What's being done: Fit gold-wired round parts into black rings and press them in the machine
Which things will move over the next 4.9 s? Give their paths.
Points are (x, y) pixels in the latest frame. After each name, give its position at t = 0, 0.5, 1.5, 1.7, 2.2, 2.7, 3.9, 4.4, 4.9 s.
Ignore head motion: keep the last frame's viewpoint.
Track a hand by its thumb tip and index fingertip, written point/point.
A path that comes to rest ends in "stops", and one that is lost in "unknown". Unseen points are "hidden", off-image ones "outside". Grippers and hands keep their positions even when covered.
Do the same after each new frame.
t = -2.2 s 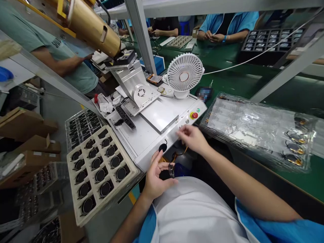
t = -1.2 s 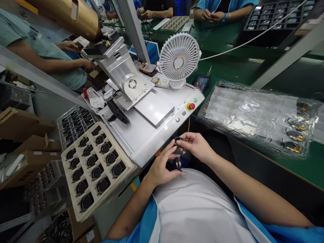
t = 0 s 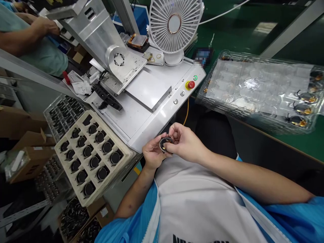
black ring: (166, 144) (165, 144) (155, 140) (157, 138) (156, 140) (157, 139) hidden hidden hidden
round black part with gold wire: (167, 144) (166, 144) (155, 139) (156, 138) (156, 139) (157, 138) hidden hidden hidden
left hand: (173, 154)/(160, 137) (172, 155)/(159, 139) (164, 146)/(148, 130) (165, 144)/(147, 129) (164, 144)/(149, 130) (164, 143)/(149, 130) (160, 166)/(160, 162) (99, 140)/(96, 130) (82, 138)/(81, 135)
right hand: (165, 147)/(170, 136) (160, 149)/(171, 142) (161, 97)/(171, 100) (155, 133)/(166, 131) (154, 142)/(165, 141) (154, 141)/(165, 140) unknown

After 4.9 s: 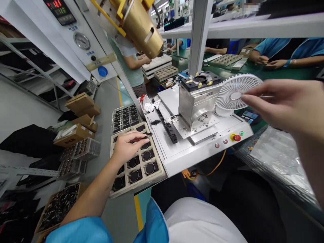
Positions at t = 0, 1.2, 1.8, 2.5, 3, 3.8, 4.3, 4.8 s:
black ring: (200, 79) (241, 145) (237, 148) (205, 176) (209, 179) (207, 187) (201, 181) (205, 187)
round black part with gold wire: outside outside outside outside outside (213, 169) (203, 160) (206, 159)
black ring: (147, 136) (200, 79) (195, 77) stops
left hand: (147, 140)/(147, 138) (206, 100)/(201, 80) (199, 179)/(200, 168) (207, 178)/(203, 167) (210, 183)/(207, 171) (207, 197)/(206, 166) (202, 189)/(198, 161) (215, 203)/(210, 167)
right hand: (233, 94)/(234, 93) (233, 146)/(238, 132) (228, 156)/(229, 141) outside outside (216, 168)/(211, 171) (214, 127)/(219, 128) (206, 165)/(202, 160)

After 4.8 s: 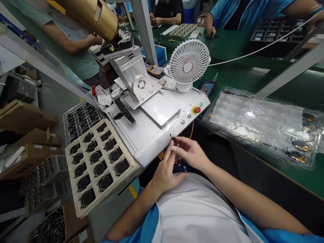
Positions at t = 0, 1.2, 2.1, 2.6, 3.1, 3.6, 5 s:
black ring: (177, 166) (173, 158) (172, 159) (168, 156) (166, 157) (166, 154) hidden
round black part with gold wire: (174, 140) (173, 158) (172, 159) (169, 156) (165, 156) (165, 153) hidden
left hand: (188, 176)/(178, 147) (174, 169)/(168, 150) (174, 169)/(165, 152) (172, 162)/(164, 150) (172, 164)/(161, 145) (172, 161)/(158, 142) (154, 177)/(153, 170)
right hand: (172, 148)/(171, 142) (172, 162)/(180, 156) (169, 160)/(177, 152) (164, 158)/(175, 156) (175, 105)/(183, 108) (163, 156)/(172, 157) unknown

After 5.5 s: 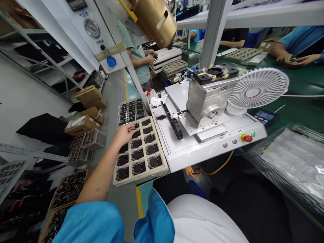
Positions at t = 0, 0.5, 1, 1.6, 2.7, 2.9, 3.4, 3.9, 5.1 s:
black ring: (215, 71) (215, 71) (212, 68) (273, 110) (233, 162) (223, 180) (213, 180) (228, 197) (206, 180)
round black part with gold wire: outside outside outside outside outside outside outside (296, 194) (214, 162)
black ring: (135, 126) (154, 129) (168, 117) (215, 70) (237, 58) (237, 58) hidden hidden hidden
left hand: (138, 130)/(137, 127) (153, 134)/(151, 134) (162, 123)/(161, 125) (225, 89)/(218, 77) (212, 180)/(211, 166) (220, 185)/(218, 171) (212, 182)/(211, 170) (225, 202)/(230, 183) (206, 187)/(205, 162)

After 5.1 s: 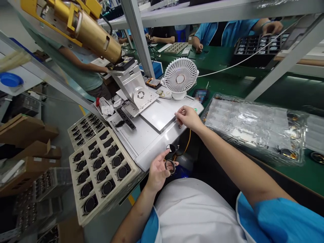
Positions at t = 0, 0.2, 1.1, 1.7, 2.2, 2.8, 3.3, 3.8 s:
black ring: (170, 166) (168, 170) (181, 172) (171, 162) (172, 164) (173, 164) (174, 164) (162, 156)
round black part with gold wire: (171, 148) (166, 148) (180, 148) (181, 153) (176, 160) (175, 161) (175, 161) (163, 155)
left hand: (169, 172)/(169, 150) (171, 180)/(164, 151) (187, 183)/(181, 156) (174, 172)/(167, 152) (176, 175)/(167, 157) (177, 177)/(167, 158) (179, 176)/(169, 159) (165, 163)/(158, 151)
right hand: (174, 116)/(178, 115) (174, 116)/(180, 114) (176, 153)/(179, 151) (176, 157)/(182, 158) (173, 166)/(178, 159) (172, 166)/(177, 157) (169, 165)/(180, 164) (162, 140)/(170, 141)

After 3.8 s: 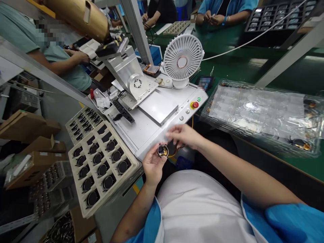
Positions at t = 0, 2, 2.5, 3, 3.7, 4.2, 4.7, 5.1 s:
black ring: hidden (127, 49) (127, 49) (127, 49) (128, 27) (205, 109) (198, 113) (198, 114)
black ring: (94, 148) (94, 148) (96, 150) (99, 151) (105, 63) (133, 56) (133, 57) (127, 56)
left hand: (166, 158)/(159, 146) (157, 181)/(156, 174) (101, 153)/(97, 149) (93, 163)/(92, 163) (101, 59)/(105, 67) (148, 80)/(134, 55) (148, 81)/(133, 52) (159, 149)/(154, 123)

